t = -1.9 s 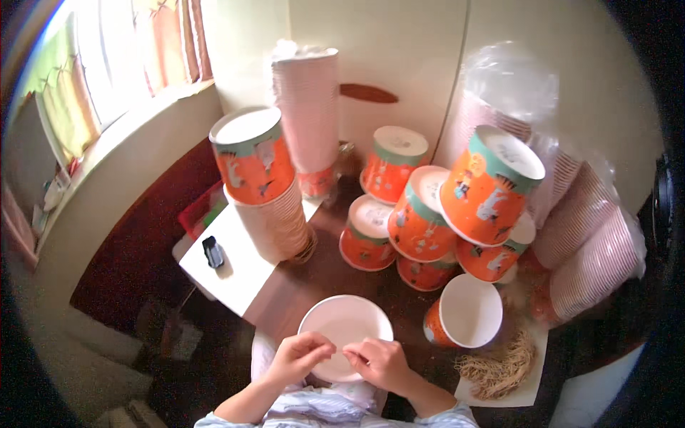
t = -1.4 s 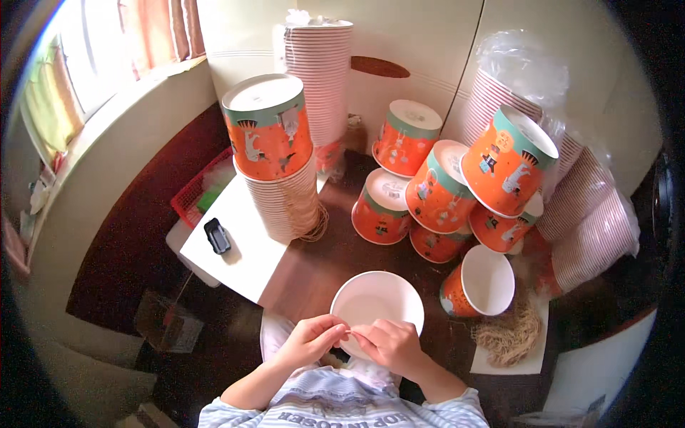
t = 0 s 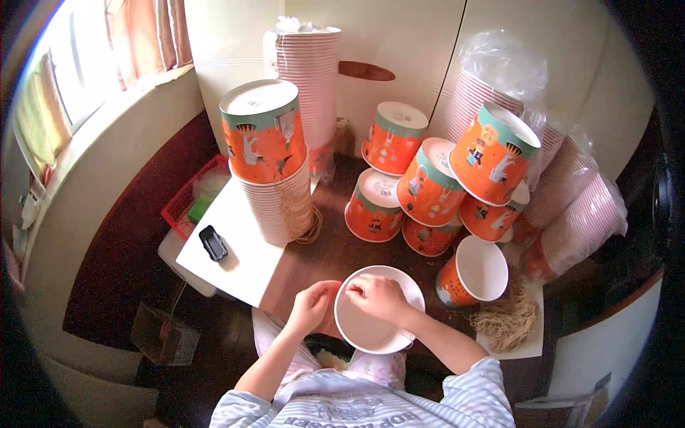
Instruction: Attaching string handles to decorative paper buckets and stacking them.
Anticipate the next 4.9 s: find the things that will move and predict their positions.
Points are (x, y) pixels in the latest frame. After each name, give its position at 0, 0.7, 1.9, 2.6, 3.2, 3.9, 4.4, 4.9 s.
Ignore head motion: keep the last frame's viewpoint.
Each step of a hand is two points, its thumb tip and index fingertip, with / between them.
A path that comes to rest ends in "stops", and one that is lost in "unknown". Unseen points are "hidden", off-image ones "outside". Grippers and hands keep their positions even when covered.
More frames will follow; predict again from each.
piece of twine string: (349, 291) (349, 286) (347, 287) (343, 292) (347, 292) (344, 307) (345, 316) (344, 309)
left hand: (329, 293)/(337, 284) (333, 295)/(341, 287) (338, 295)/(343, 288) (331, 293)/(330, 289) (333, 292)/(335, 288) (330, 293)/(342, 302) (336, 312)/(340, 325) (334, 321)/(339, 311)
right hand: (351, 292)/(354, 291) (352, 289)/(354, 288) (349, 289)/(349, 288) (349, 293)/(347, 289) (353, 294)/(354, 292) (354, 311)/(355, 307) (355, 317)/(352, 313) (348, 312)/(349, 309)

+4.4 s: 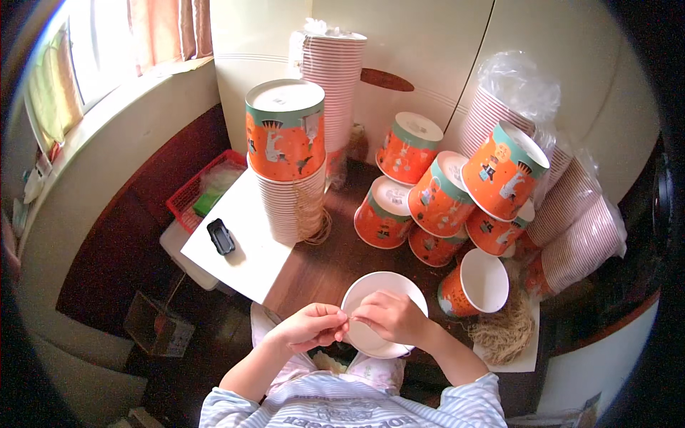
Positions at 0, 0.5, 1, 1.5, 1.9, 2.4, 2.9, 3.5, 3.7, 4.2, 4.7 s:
orange paper bucket with green band: (381, 316) (380, 315) (379, 317) (378, 316) (379, 317) (379, 317) (379, 318) (380, 317) (379, 317) (379, 317) (382, 278)
piece of twine string: (351, 318) (351, 311) (357, 298) (355, 291) (354, 291) (354, 293) (354, 293) (353, 294) (352, 294) (350, 292) (351, 307)
left hand: (342, 313)/(345, 326) (339, 322)/(346, 312) (331, 299)/(333, 290) (339, 301)/(344, 292) stops
right hand: (361, 319)/(358, 315) (354, 314)/(355, 311) (356, 300)/(357, 298) (356, 293)/(358, 292) (355, 293)/(357, 293) (355, 294)/(357, 293) (355, 294)/(360, 295) (354, 296)/(360, 297) (354, 295)/(357, 295) (354, 295)/(353, 292) (368, 306)/(364, 300)

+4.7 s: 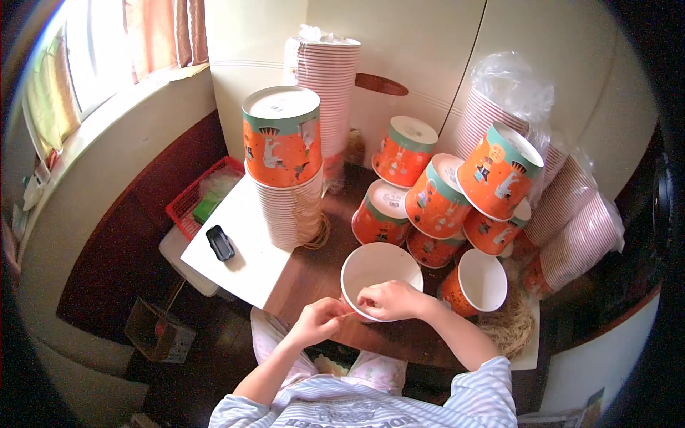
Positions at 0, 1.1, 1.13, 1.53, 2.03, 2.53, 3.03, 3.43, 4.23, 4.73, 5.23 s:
piece of twine string: (351, 310) (362, 298) (362, 299) (361, 298) (357, 313) (353, 303) (356, 310) stops
left hand: (340, 319)/(344, 314) (361, 305)/(363, 304) (362, 305)/(364, 305) (357, 305)/(355, 305) (354, 316)/(347, 308) (354, 307)/(350, 295) (353, 324)/(349, 316) (352, 320)/(351, 317) (345, 318)/(349, 317) (346, 318)/(344, 312) (350, 319)/(348, 313)
right hand: (368, 308)/(364, 302) (375, 306)/(369, 300) (373, 308)/(368, 301) (379, 313)/(382, 312) (362, 324)/(363, 311) (360, 309)/(366, 302) (360, 310)/(368, 302) (362, 313)/(371, 305) (360, 318)/(365, 311) stops

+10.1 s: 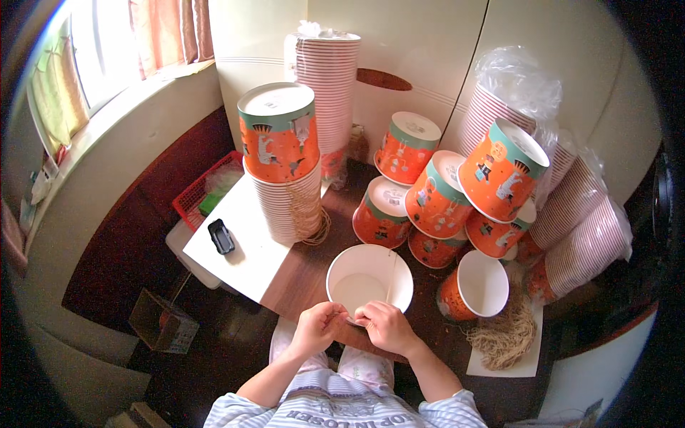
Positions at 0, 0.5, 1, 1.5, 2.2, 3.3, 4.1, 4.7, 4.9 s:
orange paper bucket with green band: (369, 282) (368, 285) (365, 287) (365, 287) (358, 286) (366, 283) (371, 290) (230, 240) (251, 64)
piece of twine string: (351, 318) (353, 317) (351, 319) (350, 319) (334, 338) (340, 331) hidden hidden hidden
left hand: (345, 315)/(343, 312) (346, 323)/(346, 313) (346, 322)/(343, 314) (343, 320)/(342, 315) (327, 325)/(327, 318) (332, 310)/(336, 312) (318, 291)/(335, 273) (230, 183)/(244, 182) (225, 112)/(233, 115)
right hand: (359, 320)/(361, 316) (357, 315)/(360, 311) (356, 317)/(359, 309) (358, 316)/(358, 313) (340, 357)/(342, 347) (346, 346)/(346, 347) (373, 331)/(375, 319) (367, 130)/(349, 147) (331, 70)/(324, 74)

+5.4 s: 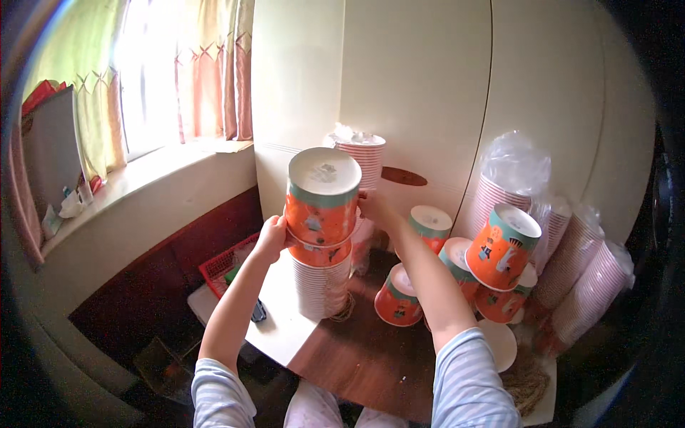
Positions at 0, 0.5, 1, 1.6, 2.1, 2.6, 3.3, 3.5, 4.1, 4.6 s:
orange paper bucket with green band: (322, 199) (319, 216) (319, 223) stops
orange paper bucket with green band: (503, 247) (503, 247) (503, 247) (503, 247) (503, 247) (499, 248) (471, 254) (432, 334) (384, 382) (381, 393)
left hand: (287, 215)/(294, 224) (283, 232)/(283, 242) (285, 238)/(284, 247) (286, 240)/(283, 247) (301, 267)/(300, 270) outside unknown
right hand: (354, 199)/(348, 201) (350, 220)/(344, 217) (351, 229)/(345, 223) (348, 236)/(345, 222) (393, 265)/(393, 243) (512, 246)/(519, 224) (524, 274)/(529, 264) (488, 329)/(494, 318) (434, 387)/(427, 386) (425, 409)/(424, 393)

